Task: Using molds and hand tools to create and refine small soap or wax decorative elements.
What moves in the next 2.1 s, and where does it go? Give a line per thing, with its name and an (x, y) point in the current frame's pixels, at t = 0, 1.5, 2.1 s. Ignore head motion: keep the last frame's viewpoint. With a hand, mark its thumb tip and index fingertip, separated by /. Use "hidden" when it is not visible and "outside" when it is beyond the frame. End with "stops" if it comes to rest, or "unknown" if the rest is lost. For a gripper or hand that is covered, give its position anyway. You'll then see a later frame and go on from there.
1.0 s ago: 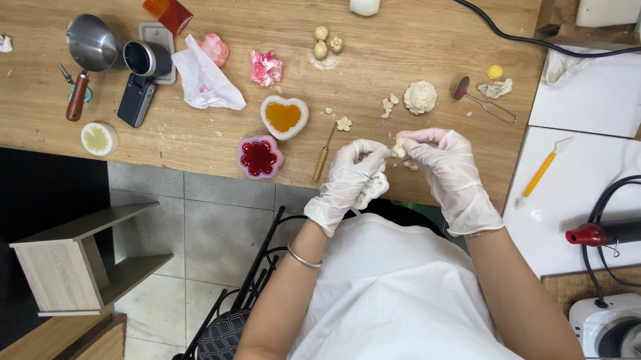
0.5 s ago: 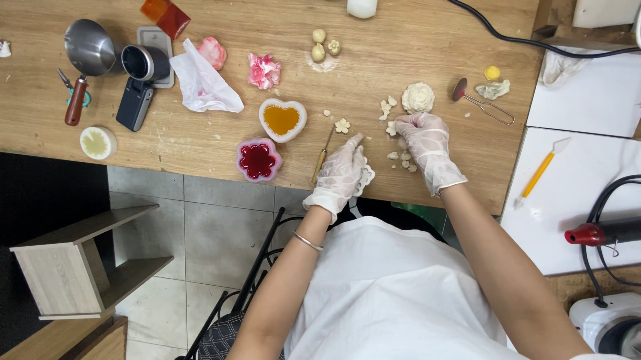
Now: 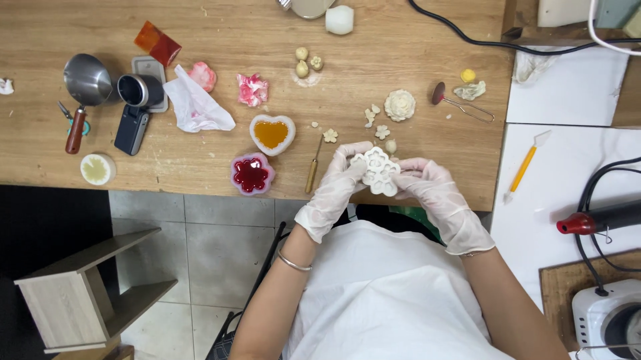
white silicone flower mold: (379, 171) (476, 156) (476, 156)
small cream wax flower: (382, 132) hidden (402, 149)
cluster of small cream wax petals: (371, 115) hidden (401, 150)
left hand: (364, 162)/(368, 147) (374, 109)/(366, 104) (347, 137)/(352, 121)
right hand: (397, 174)/(395, 167) (405, 121)/(405, 116) (401, 132)/(384, 137)

